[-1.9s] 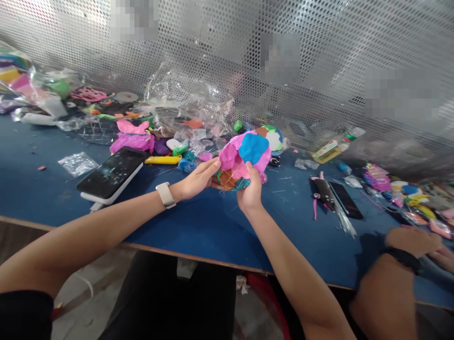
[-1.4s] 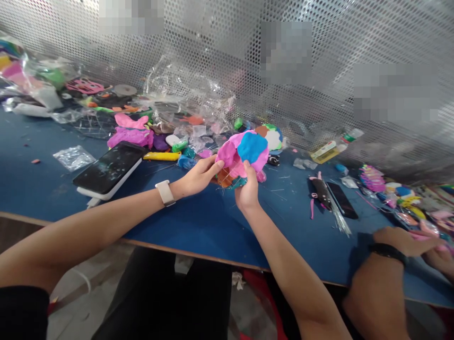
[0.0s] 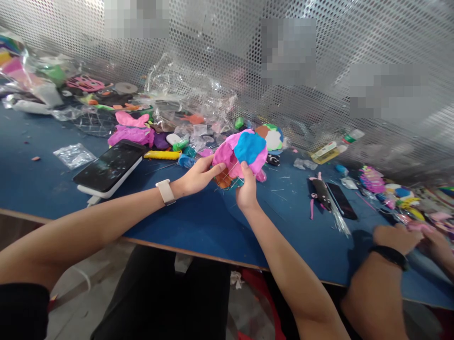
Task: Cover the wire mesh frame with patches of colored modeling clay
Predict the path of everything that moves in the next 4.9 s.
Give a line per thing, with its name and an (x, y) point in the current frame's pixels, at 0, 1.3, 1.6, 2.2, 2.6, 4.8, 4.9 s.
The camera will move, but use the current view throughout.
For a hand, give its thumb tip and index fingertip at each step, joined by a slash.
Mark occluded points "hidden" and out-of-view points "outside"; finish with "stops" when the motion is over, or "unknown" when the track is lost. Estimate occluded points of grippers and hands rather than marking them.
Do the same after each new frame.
wire mesh frame with pink and blue clay patches: (240, 160) (240, 161) (229, 161) (229, 167) (220, 188) (219, 198) (219, 198)
left hand: (231, 164)/(224, 170) (227, 162)/(235, 158) (219, 146)/(234, 154) (221, 151)/(233, 158) (204, 137)/(208, 166) (178, 143)/(184, 143) (183, 142)/(188, 145)
right hand: (242, 160)/(236, 150) (245, 158)/(235, 154) (238, 157)/(236, 149) (238, 156)/(237, 150) (220, 171)/(220, 167) unknown

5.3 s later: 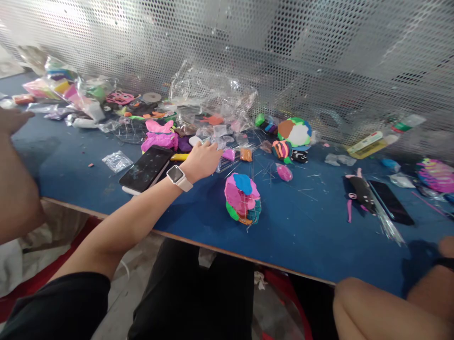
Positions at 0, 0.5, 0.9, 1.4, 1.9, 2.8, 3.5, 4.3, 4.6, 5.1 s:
small blue clay packet: (217, 162) (226, 159) (233, 157) (243, 163) (241, 161) hidden hidden hidden hidden hidden
green, white and brown patched clay model: (294, 134) (294, 134) (294, 134) (294, 134) (294, 134) (294, 134) (317, 132) (311, 157) stops
clear plastic bag for colored clay packets: (267, 125) (267, 125) (267, 125) (267, 125) (267, 125) (267, 125) (267, 125) (282, 124) (287, 116) (311, 106)
yellow clay packet: hidden hidden hidden hidden hidden hidden (294, 136) (294, 134) (302, 124) hidden
red clay packet: hidden hidden hidden hidden hidden hidden (285, 133) (285, 132) (291, 124) hidden
orange clay packet: hidden hidden hidden hidden hidden hidden (289, 135) (290, 133) (297, 124) hidden
left hand: (217, 158)/(217, 159) (217, 171)/(216, 156) (227, 165)/(228, 151) (240, 167)/(249, 149) (238, 167)/(241, 151) (222, 156)/(230, 148) (228, 164)/(233, 163) (226, 163)/(233, 162) (227, 164)/(235, 162) (236, 153)/(236, 136)

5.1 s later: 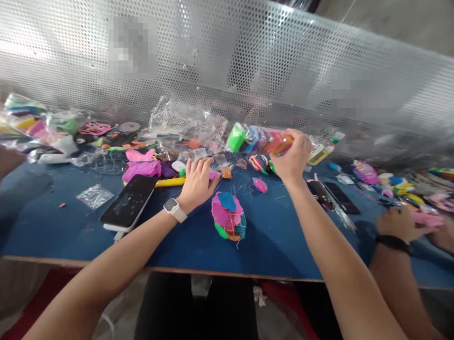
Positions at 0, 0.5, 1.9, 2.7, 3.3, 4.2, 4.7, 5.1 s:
clear plastic bag for colored clay packets: (266, 142) (249, 171) (242, 175) (203, 165) (206, 165) (221, 155) (230, 164) (231, 154)
left hand: (216, 173)/(215, 158) (218, 169)/(220, 160) (215, 172)/(213, 178) (207, 154)/(204, 161) (214, 165)/(211, 156) (207, 161)/(208, 164) (226, 181)/(232, 173) (228, 173)/(225, 175)
right hand: (274, 149)/(283, 132) (259, 173)/(259, 157) (259, 169)/(252, 165) (209, 171)/(213, 148) (217, 158)/(212, 159) (245, 124)/(253, 139) (249, 117)/(249, 138) (258, 115)/(257, 137)

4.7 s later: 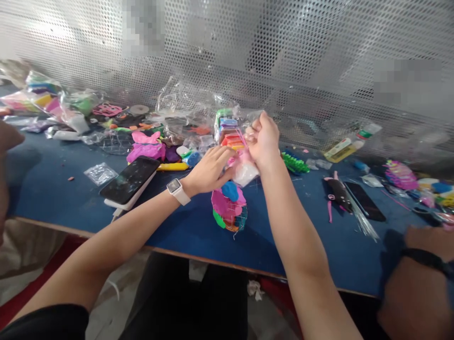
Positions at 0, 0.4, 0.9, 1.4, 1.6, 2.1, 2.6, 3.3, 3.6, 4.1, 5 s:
clear plastic bag for colored clay packets: (234, 146) (235, 136) (240, 152) (238, 131) (238, 123) (221, 120) (232, 119) stops
yellow clay packet: (236, 147) (235, 144) (225, 146) (232, 155) (240, 166) (240, 166) (240, 166) (255, 151) (227, 151) (221, 155) (244, 131)
red clay packet: (231, 137) (231, 131) hidden hidden hidden (215, 157) (215, 157) (215, 157) (215, 157) (210, 156) (233, 133)
orange clay packet: (233, 143) (233, 137) hidden hidden hidden (225, 164) stops
left hand: (230, 168)/(238, 160) (233, 160)/(230, 162) (229, 165)/(223, 165) (225, 170)/(231, 169) (220, 167)/(224, 164) (222, 165)/(220, 164) (212, 178)/(217, 171) (202, 167)/(208, 171) (201, 162)/(202, 168) stops
right hand: (262, 97)/(262, 123) (275, 94)/(271, 122) (271, 100)/(276, 122) (231, 85)/(241, 93) (236, 92)/(242, 90) (233, 108)/(238, 104) (246, 171)/(240, 167) (250, 153)/(252, 149) (221, 165)/(225, 151) (221, 158)/(215, 155) (234, 137)/(243, 135)

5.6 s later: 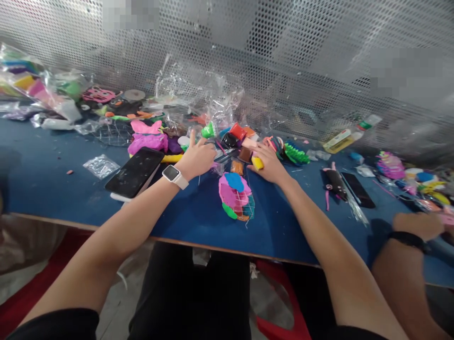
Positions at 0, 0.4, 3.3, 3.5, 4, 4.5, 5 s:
yellow clay packet: (258, 162) (251, 153) (233, 150) (234, 151) (236, 149) (235, 150) (241, 157)
left hand: (212, 156)/(211, 162) (213, 155)/(214, 160) (227, 150)/(225, 154) (231, 152)/(228, 157) (233, 153)/(230, 158) (233, 161)/(232, 164) (232, 164)/(230, 167)
right hand: (246, 167)/(248, 158) (240, 156)/(243, 147) (257, 150)/(256, 144) (231, 157)/(235, 156) (234, 161)/(231, 158) (237, 159)/(235, 162) (233, 159)/(241, 171)

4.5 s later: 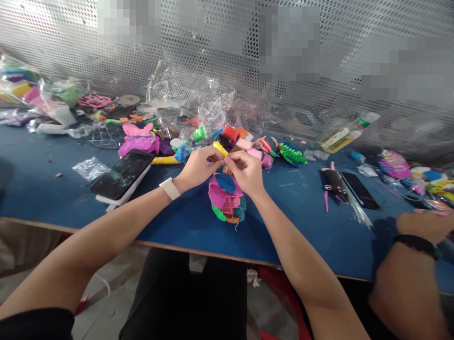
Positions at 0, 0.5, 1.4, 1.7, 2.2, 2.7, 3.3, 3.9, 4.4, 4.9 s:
yellow clay packet: (220, 148) (226, 155) (225, 151) (226, 152) (226, 150) (225, 146) (225, 148) (225, 149) (222, 149) (225, 160)
right hand: (224, 158)/(224, 162) (221, 159)/(230, 171) (229, 162)/(235, 173) (228, 165)/(232, 173) (230, 162)/(232, 171) (226, 155)/(228, 161) (222, 169)/(231, 160) (226, 161)/(229, 164) (224, 160)/(232, 172) (229, 166)/(235, 174)

